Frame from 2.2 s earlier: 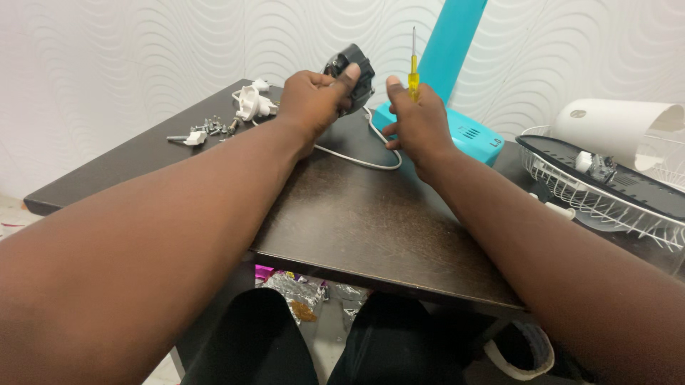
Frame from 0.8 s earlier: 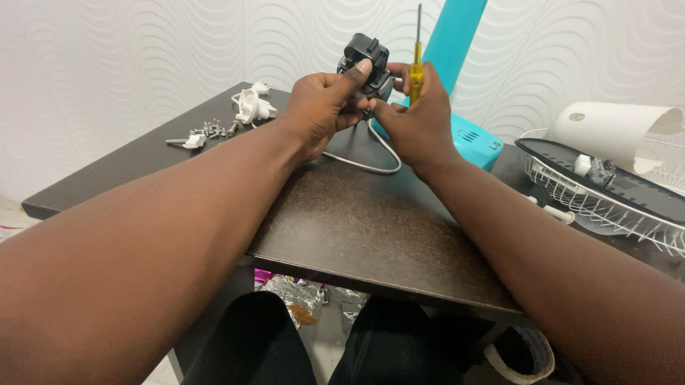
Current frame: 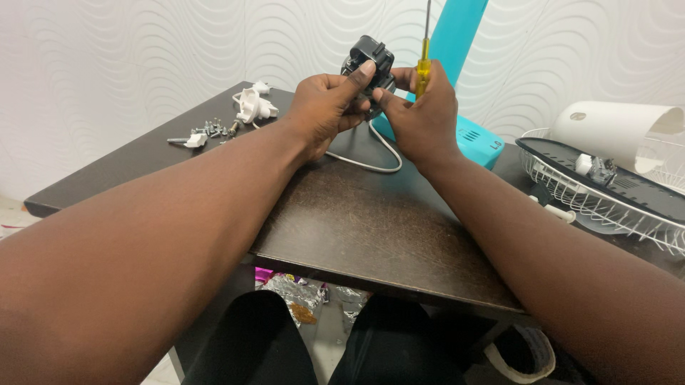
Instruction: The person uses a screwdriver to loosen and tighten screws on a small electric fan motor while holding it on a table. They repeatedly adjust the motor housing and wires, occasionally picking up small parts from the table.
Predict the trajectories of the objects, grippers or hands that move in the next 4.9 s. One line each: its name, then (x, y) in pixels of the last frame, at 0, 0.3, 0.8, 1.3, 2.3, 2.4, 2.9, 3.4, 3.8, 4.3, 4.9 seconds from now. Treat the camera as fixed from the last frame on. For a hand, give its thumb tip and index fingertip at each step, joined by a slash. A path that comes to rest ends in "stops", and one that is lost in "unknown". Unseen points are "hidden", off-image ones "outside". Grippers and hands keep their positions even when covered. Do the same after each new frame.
black and silver fan motor: (369, 71) (370, 70) (370, 73) (364, 78) (361, 68) (360, 67) (337, 66) (332, 85) (336, 93) stops
yellow-handled screwdriver: (424, 62) (427, 62) (424, 66) (425, 67) (415, 66) (413, 65) (396, 69) (384, 87) stops
left hand: (369, 67)/(365, 95) (369, 67)/(364, 95) (370, 69)/(363, 94) (363, 75)/(353, 93) (372, 71)/(337, 78) (371, 68)/(329, 56) (344, 70)/(307, 25) (342, 87)/(291, 66) (350, 99)/(301, 74) (347, 103)/(300, 83) (349, 100)/(313, 77)
right hand: (375, 91)/(403, 77) (377, 90)/(405, 77) (375, 98)/(400, 82) (376, 95)/(400, 85) (371, 102)/(395, 75) (370, 102)/(392, 72) (357, 107)/(377, 77) (360, 127)/(380, 111) (376, 135)/(388, 112) (374, 127)/(391, 115) (370, 126)/(384, 111)

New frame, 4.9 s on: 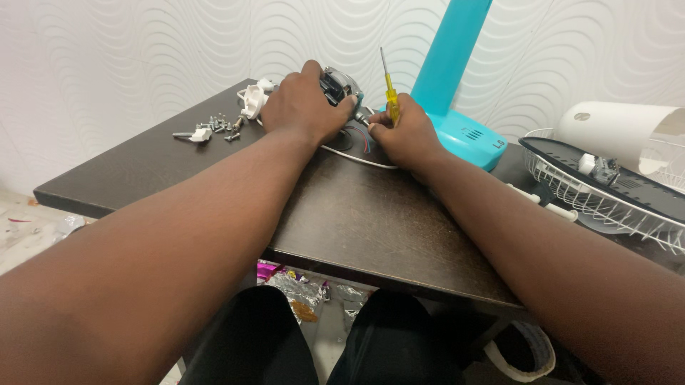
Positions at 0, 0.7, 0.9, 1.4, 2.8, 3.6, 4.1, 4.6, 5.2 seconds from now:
black and silver fan motor: (339, 94) (330, 103) stops
yellow-handled screwdriver: (391, 92) (389, 89) (388, 89) (365, 97) (344, 120) stops
left hand: (352, 101)/(317, 78) (336, 84)/(293, 70) (264, 55)/(249, 62) (204, 87)/(196, 94) (176, 89)/(201, 110) (189, 120)/(194, 120) (191, 124)/(196, 122) (190, 126)/(194, 126) (194, 119)/(194, 122)
right hand: (373, 127)/(387, 112) (367, 116)/(384, 114) (367, 115)/(383, 116) (349, 118)/(367, 124) (335, 134)/(351, 143) stops

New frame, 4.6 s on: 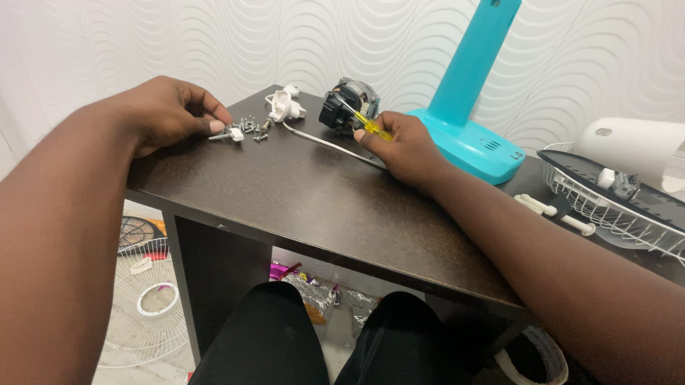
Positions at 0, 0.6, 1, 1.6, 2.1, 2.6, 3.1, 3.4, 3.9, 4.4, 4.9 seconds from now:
black and silver fan motor: (349, 107) (349, 107) (349, 107) (349, 107) (353, 105) (357, 102) stops
yellow-handled screwdriver: (367, 124) (367, 124) (373, 117) (377, 117) (385, 110) (389, 105) (397, 102) (397, 100) (392, 93) stops
small metal screw: hidden (226, 122) (254, 99) (358, 121) (368, 120) (369, 115) (376, 114) (376, 112) hidden hidden hidden
left hand: (220, 127)/(223, 127) (224, 120)/(224, 123) (249, 102)/(248, 93) (352, 117)/(346, 107) (354, 117)/(329, 89) (371, 123)/(336, 110) (367, 124)/(340, 87) (365, 125)/(339, 88) (367, 141)/(338, 97) (375, 138)/(341, 98) (375, 138)/(341, 99)
right hand: (357, 136)/(374, 149) (357, 137)/(374, 149) (360, 128)/(373, 142) (361, 129)/(364, 120) (370, 121)/(375, 120) (373, 116)/(377, 117) (381, 113)/(383, 116) (383, 110)/(384, 114) (375, 99)/(379, 104) stops

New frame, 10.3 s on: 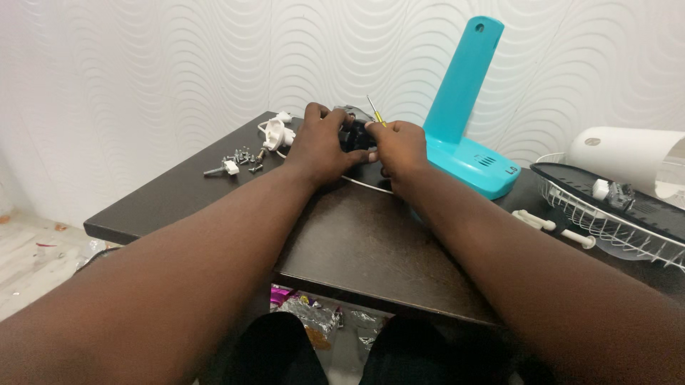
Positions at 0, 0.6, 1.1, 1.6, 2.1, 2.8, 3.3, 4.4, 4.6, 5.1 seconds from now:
yellow-handled screwdriver: (380, 118) (379, 118) (384, 118) (384, 121) (387, 119) (372, 121) (381, 116) (384, 112) (386, 114) (388, 133)
left hand: (372, 159)/(346, 119) (374, 161)/(346, 121) (372, 160)/(344, 126) (349, 134)/(338, 132) (355, 136)/(341, 140) (350, 136)/(349, 107) (353, 137)/(344, 107) (352, 137)/(344, 108) (351, 137)/(343, 108) (350, 137)/(339, 107)
right hand: (371, 125)/(372, 137) (368, 126)/(370, 137) (374, 124)/(372, 139) (371, 122)/(370, 138) (373, 124)/(375, 137) (370, 125)/(368, 132) (369, 129)/(376, 124) (379, 118)/(383, 122) (384, 122)/(387, 124) (394, 141)/(399, 136)

